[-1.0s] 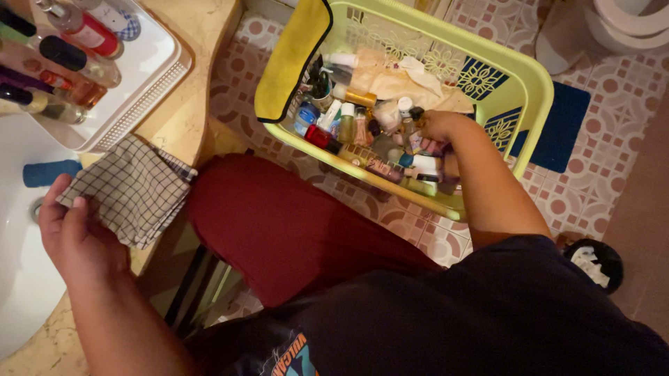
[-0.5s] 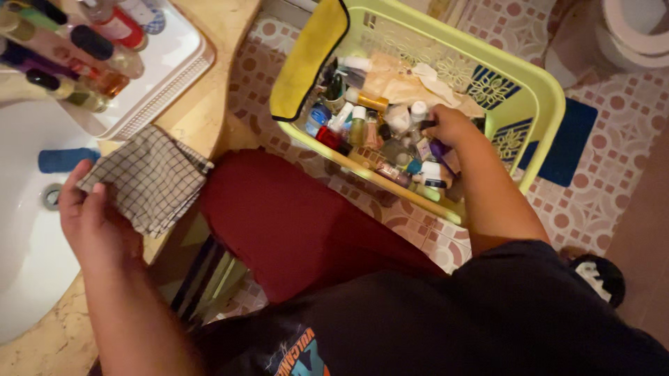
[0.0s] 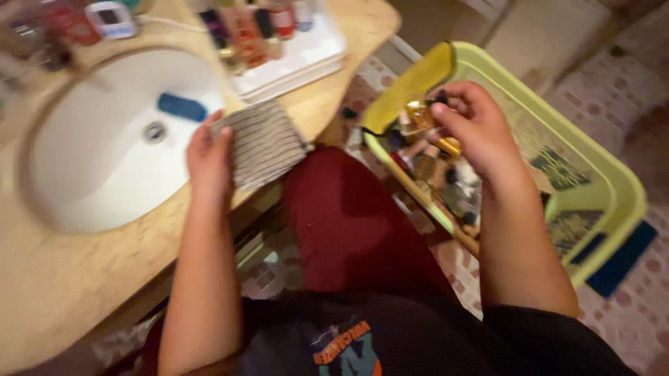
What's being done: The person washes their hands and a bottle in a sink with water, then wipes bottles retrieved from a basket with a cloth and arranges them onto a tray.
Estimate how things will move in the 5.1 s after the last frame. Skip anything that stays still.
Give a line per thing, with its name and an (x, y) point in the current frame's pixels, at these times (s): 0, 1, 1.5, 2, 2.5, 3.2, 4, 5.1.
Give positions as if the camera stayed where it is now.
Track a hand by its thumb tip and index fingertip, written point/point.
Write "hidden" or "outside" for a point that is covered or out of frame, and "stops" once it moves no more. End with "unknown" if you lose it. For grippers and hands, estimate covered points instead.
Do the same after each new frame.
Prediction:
checkered cloth: (261, 144) (274, 136) (278, 145) (270, 147) (262, 142) (264, 149) stops
amber perfume bottle with black cap: (422, 115) (335, 108) (291, 105) (275, 122) (279, 122) (268, 134) (266, 127) (294, 35)
left hand: (228, 130)/(221, 113) (278, 144)/(272, 117) (267, 134)/(259, 109) (259, 140)/(250, 111) (232, 123)/(243, 118) (228, 127)/(242, 116) (270, 145)/(250, 123) (230, 139)/(231, 128)
right hand: (439, 108)/(442, 94) (291, 117)/(297, 109) (288, 104)/(296, 92) (274, 133)/(259, 113) (265, 124)/(273, 102) (271, 140)/(254, 123) (273, 128)/(259, 110) (336, 63)/(339, 47)

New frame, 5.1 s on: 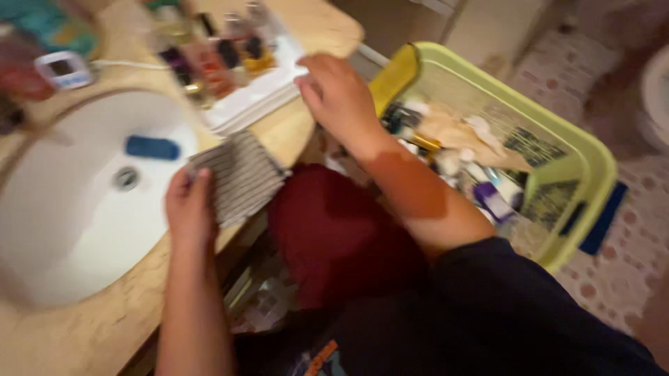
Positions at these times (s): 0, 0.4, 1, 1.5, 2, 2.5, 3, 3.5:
crumpled beige cloth: (468, 138) (468, 138) (468, 138) (468, 138) (481, 129) (467, 133) (479, 112) (489, 133)
flat purple bottle: (492, 202) (492, 202) (493, 204) (479, 210) stops
right hand: (303, 85)/(304, 69) (511, 171)/(521, 162) (484, 186)/(487, 176) (496, 169)/(503, 165) (515, 141)/(509, 135) (493, 139)/(484, 149) (514, 120)/(494, 117) (463, 177)/(468, 176)

